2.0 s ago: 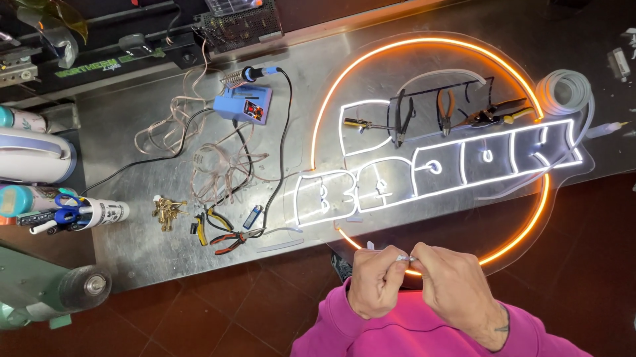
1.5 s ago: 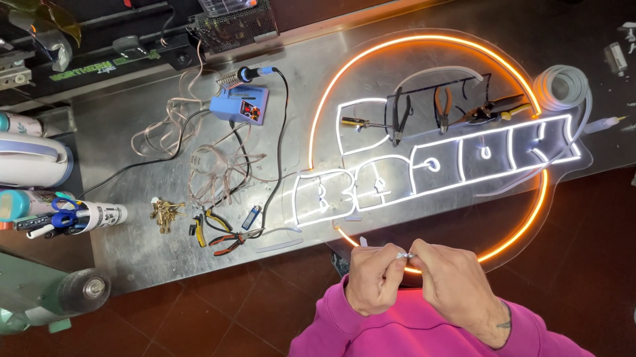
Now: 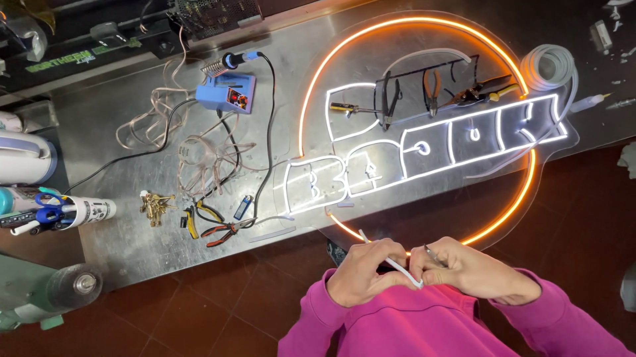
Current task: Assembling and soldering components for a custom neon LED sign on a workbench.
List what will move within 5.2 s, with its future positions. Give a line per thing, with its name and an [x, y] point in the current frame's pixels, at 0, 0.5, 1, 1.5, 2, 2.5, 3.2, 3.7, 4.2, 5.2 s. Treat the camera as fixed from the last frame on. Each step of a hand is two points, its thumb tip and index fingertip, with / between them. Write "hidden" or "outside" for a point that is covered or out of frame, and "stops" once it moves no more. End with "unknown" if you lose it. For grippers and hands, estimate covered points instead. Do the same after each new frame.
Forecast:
short white LED neon strip: [392, 263] [389, 270] [395, 256] [393, 260] [398, 256] [396, 260] [397, 260] [398, 262] [399, 271] [368, 286]
slim metal craft knife: [434, 258] [440, 266] [445, 265] [438, 271] [435, 273] [440, 280] [444, 284] [436, 281] [436, 287] [451, 279]
left hand: [409, 283]/[402, 259] [430, 289]/[435, 282] [423, 269]/[415, 256] [422, 272]/[418, 261] [423, 275]/[419, 266] [427, 281]/[423, 270] [429, 283]/[425, 272] [427, 280]/[421, 274] [429, 288]/[425, 280] [411, 292]/[407, 286]
right hand: [425, 283]/[426, 288] [419, 286]/[437, 280] [449, 282]/[432, 253] [461, 287]/[439, 268] [456, 285]/[436, 273] [464, 294]/[442, 278] [468, 297]/[449, 284] [455, 291]/[440, 283] [457, 298]/[442, 290] [434, 287]/[419, 280]

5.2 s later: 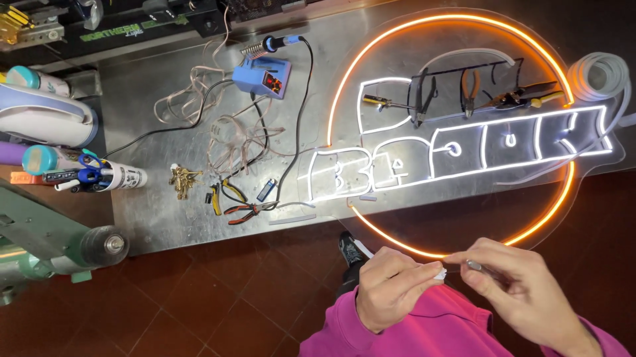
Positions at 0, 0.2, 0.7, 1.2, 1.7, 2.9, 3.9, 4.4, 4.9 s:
short white LED neon strip: [397, 266] [355, 269] [328, 284] [300, 267] [294, 234] [278, 228] [284, 224] stops
short white LED neon strip: [292, 219] [292, 219] [292, 219] [292, 219] [292, 219] [292, 219] [276, 224] stops
slim metal craft knife: [482, 270] [455, 260] [389, 248] [298, 152] [343, 205] [334, 229] hidden hidden [307, 219]
left hand: [441, 276]/[439, 268] [410, 269]/[417, 262] [349, 273]/[347, 270] [299, 253]/[296, 248] [272, 235]/[267, 237] [272, 228]/[261, 225] [281, 223]/[283, 216] stops
right hand: [463, 277]/[448, 269] [424, 274]/[453, 282] [377, 258]/[378, 260] [281, 170]/[279, 152] [345, 209]/[344, 221] [302, 231]/[292, 226] [304, 213]/[309, 203] [298, 224]/[299, 219] [296, 222]/[299, 221]

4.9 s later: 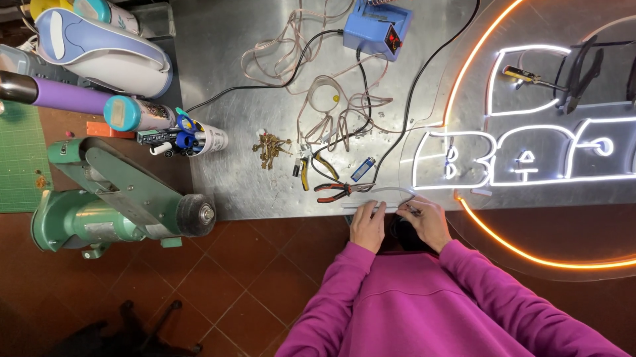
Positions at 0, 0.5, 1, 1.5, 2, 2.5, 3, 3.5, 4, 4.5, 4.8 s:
curved white LED neon strip: [392, 188] [392, 188] [392, 188] [395, 191] [381, 200] [380, 202] stops
slim metal craft knife: [413, 210] [414, 213] [412, 215] hidden hidden hidden [413, 205] [409, 196] [406, 187] [392, 135] [378, 137]
left hand: [382, 213]/[386, 202] [380, 211]/[388, 206] [384, 209]/[389, 208] [384, 208]/[384, 206] [384, 209]/[383, 206] [383, 207]/[383, 208] [382, 208]/[383, 206] [379, 209]/[382, 200] [378, 207]/[384, 200] [375, 207]/[379, 203] [369, 217]/[371, 223]
right hand: [399, 212]/[402, 210] [396, 215]/[400, 207] [395, 215]/[394, 205] [415, 198]/[412, 192] [397, 199]/[394, 196] [390, 205]/[391, 205] [397, 200]/[394, 204] [401, 201]/[391, 205] [390, 190]/[389, 175] [355, 153]/[350, 151] [285, 187]/[291, 190]

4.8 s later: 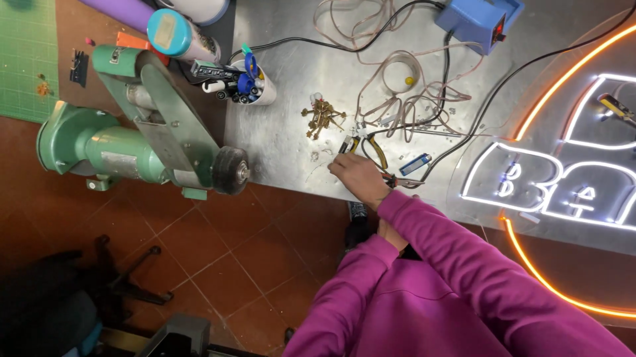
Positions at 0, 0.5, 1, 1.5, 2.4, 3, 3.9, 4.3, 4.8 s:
short white LED neon strip: [420, 214] [423, 215] [426, 217] [432, 221] [418, 216] [412, 212] [404, 205] stops
short white LED neon strip: [406, 207] [409, 209] [413, 211] [418, 214] [411, 212] [406, 208] [402, 201] stops
left hand: [401, 216]/[402, 222] [414, 217]/[410, 210] [445, 218]/[441, 208] [436, 211]/[442, 204] [438, 214]/[440, 203] [438, 215]/[440, 209] [432, 213]/[434, 215] [427, 211]/[426, 216] [437, 217]/[430, 218]
right hand: [332, 165]/[337, 169] [328, 166]/[330, 171] [452, 222]/[451, 222] [447, 226]/[448, 212] [439, 224]/[440, 211] [441, 216]/[437, 213] unknown

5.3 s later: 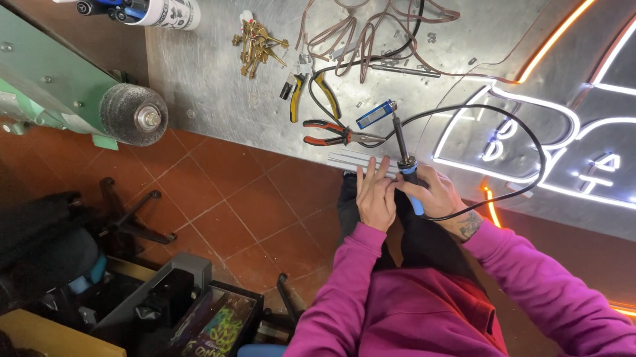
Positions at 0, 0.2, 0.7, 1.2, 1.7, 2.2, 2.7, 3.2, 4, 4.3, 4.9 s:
blue-handled soldering iron: [407, 167] [410, 167] [433, 157] [496, 179] [463, 185] [458, 188] stops
left hand: [395, 183]/[392, 182] [394, 180]/[394, 186] [397, 185]/[393, 195] stops
right hand: [404, 184]/[395, 179] [400, 180]/[395, 181] [410, 173]/[415, 172] [512, 182]/[508, 173] [477, 179]/[469, 179] [472, 181]/[464, 182] [470, 180]/[461, 181] stops

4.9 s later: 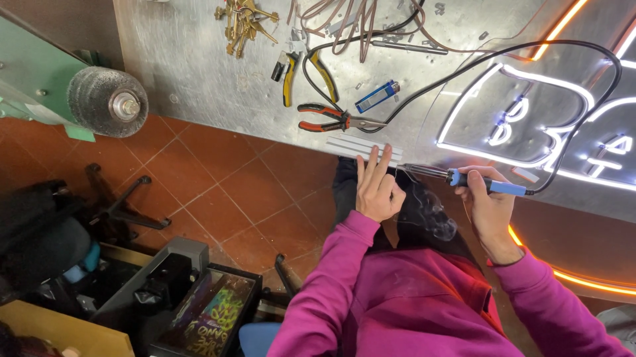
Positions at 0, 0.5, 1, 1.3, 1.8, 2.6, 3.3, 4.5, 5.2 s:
thin solder wire: [396, 174] [395, 174] [398, 171] [401, 172] [399, 168] [400, 168] [400, 167] [400, 165] [401, 162]
left hand: [395, 179]/[390, 187] [394, 179]/[390, 188] [397, 173]/[393, 183] [401, 174]/[396, 184] [402, 173]/[396, 182] [401, 172]/[397, 181] [401, 170]/[400, 177] [401, 168]/[401, 176] [402, 163]/[402, 173]

